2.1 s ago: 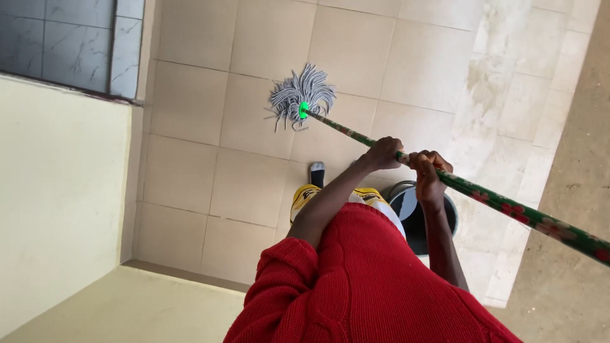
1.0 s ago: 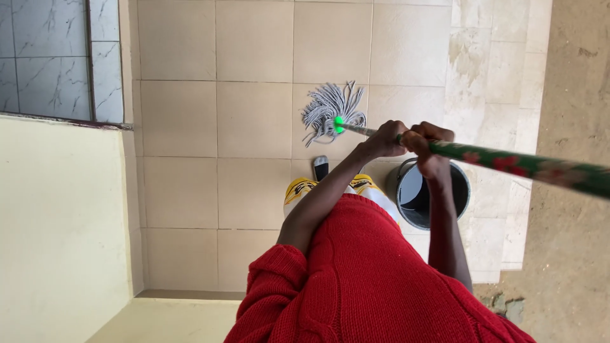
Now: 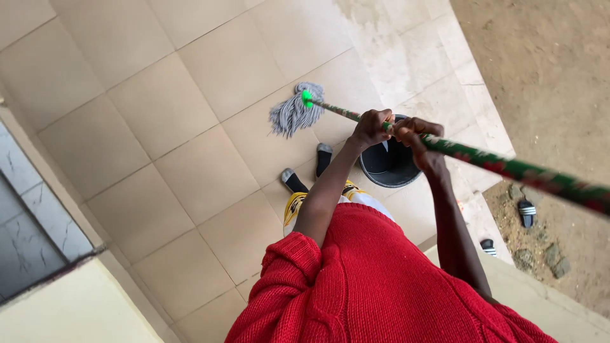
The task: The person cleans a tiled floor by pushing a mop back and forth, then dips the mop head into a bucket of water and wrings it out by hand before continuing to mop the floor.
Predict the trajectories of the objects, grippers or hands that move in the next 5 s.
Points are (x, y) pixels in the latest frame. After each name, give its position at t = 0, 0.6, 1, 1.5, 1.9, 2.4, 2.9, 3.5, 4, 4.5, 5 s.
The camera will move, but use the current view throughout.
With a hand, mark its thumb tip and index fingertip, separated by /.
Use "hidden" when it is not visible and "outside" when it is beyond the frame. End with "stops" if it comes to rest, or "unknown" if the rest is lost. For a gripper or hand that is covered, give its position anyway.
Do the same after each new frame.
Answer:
string mop with green floral handle: (355, 117) (356, 105) (402, 40) (423, 51) (374, 103) (348, 130) (317, 154) (244, 239) (281, 208) (245, 277) (275, 275)
left hand: (396, 126)/(390, 121) (391, 108)/(381, 110) (431, 45)/(417, 49) (453, 62)/(444, 62) (405, 96)/(396, 99) (383, 123)/(378, 120) (356, 141)/(348, 133) (280, 208)/(269, 211) (310, 176)/(303, 173) (267, 235)/(262, 242) (287, 224)/(281, 232)
right hand: (407, 128)/(411, 141) (416, 85)/(419, 98) (441, 29)/(443, 43) (485, 27)/(488, 46) (442, 63)/(452, 74) (416, 98)/(423, 107) (361, 136)/(369, 148) (271, 232)/(281, 236) (307, 191)/(320, 197) (257, 263)/(269, 264) (288, 272)/(298, 270)

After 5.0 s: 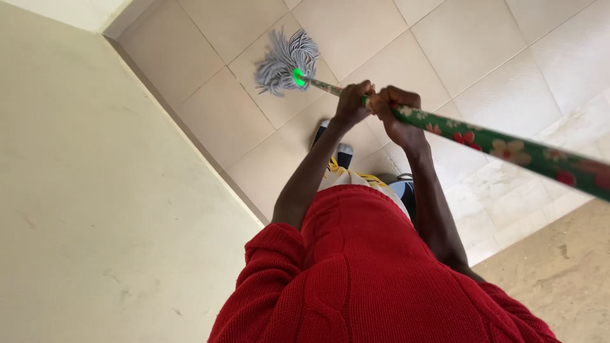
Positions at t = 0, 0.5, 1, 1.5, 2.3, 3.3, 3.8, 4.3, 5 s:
string mop with green floral handle: (338, 91) (339, 129) (260, 136) (255, 145) (244, 152) (150, 140) (154, 156) (183, 187) (258, 156)
left hand: (379, 102)/(369, 97) (376, 141)/(368, 136) (298, 140)/(290, 137) (302, 135)/(293, 141) (287, 146)/(280, 146) (167, 112)/(166, 118) (183, 125)/(178, 133) (218, 150)/(212, 162) (300, 124)/(303, 126)
right hand: (377, 100)/(380, 112) (382, 144)/(387, 157) (287, 151)/(294, 159) (275, 162)/(281, 168) (266, 173)/(266, 176) (120, 151)/(133, 157) (153, 162)/(164, 165) (180, 175)/(196, 177) (266, 140)/(279, 150)

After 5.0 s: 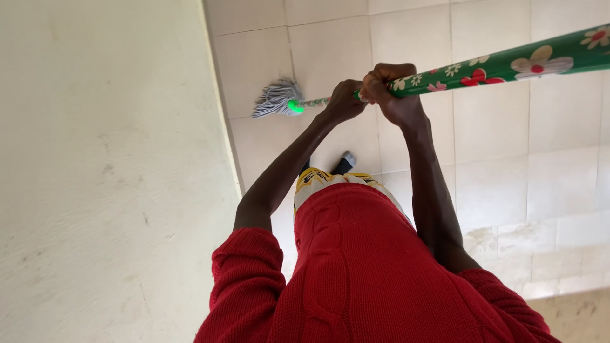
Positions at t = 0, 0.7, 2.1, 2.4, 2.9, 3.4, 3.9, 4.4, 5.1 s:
string mop with green floral handle: (327, 101) (438, 127) (270, 162) (285, 175) (286, 176) (253, 118) (238, 136) (243, 159) (296, 182)
left hand: (368, 98)/(370, 101) (445, 128)/(443, 125) (309, 165)/(307, 163) (322, 174)/(320, 172) (319, 153)/(315, 153) (304, 89)/(295, 88) (279, 120)/(266, 123) (287, 145)/(278, 146) (305, 173)/(302, 174)
right hand: (370, 80)/(376, 95) (439, 105)/(442, 118) (312, 154)/(319, 170) (328, 165)/(338, 179) (324, 157)/(334, 169) (287, 104)/(304, 113) (259, 135)/(268, 146) (265, 149)/(281, 159) (297, 167)/(314, 171)

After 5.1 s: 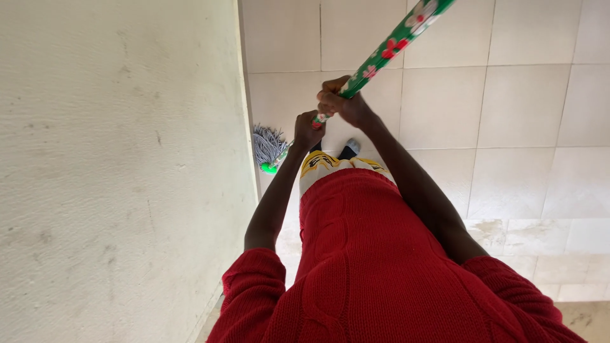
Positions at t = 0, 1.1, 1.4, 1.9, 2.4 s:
string mop with green floral handle: (317, 122) (503, 135) (468, 141) (353, 133) (302, 134)
left hand: (326, 120)/(322, 121) (507, 162)/(503, 156) (488, 159)/(482, 154) (380, 144)/(377, 138) (333, 138)/(328, 136)
right hand: (324, 95)/(342, 101) (545, 154)/(539, 173) (548, 163)/(543, 178) (426, 141)/(422, 157) (351, 130)/(356, 146)

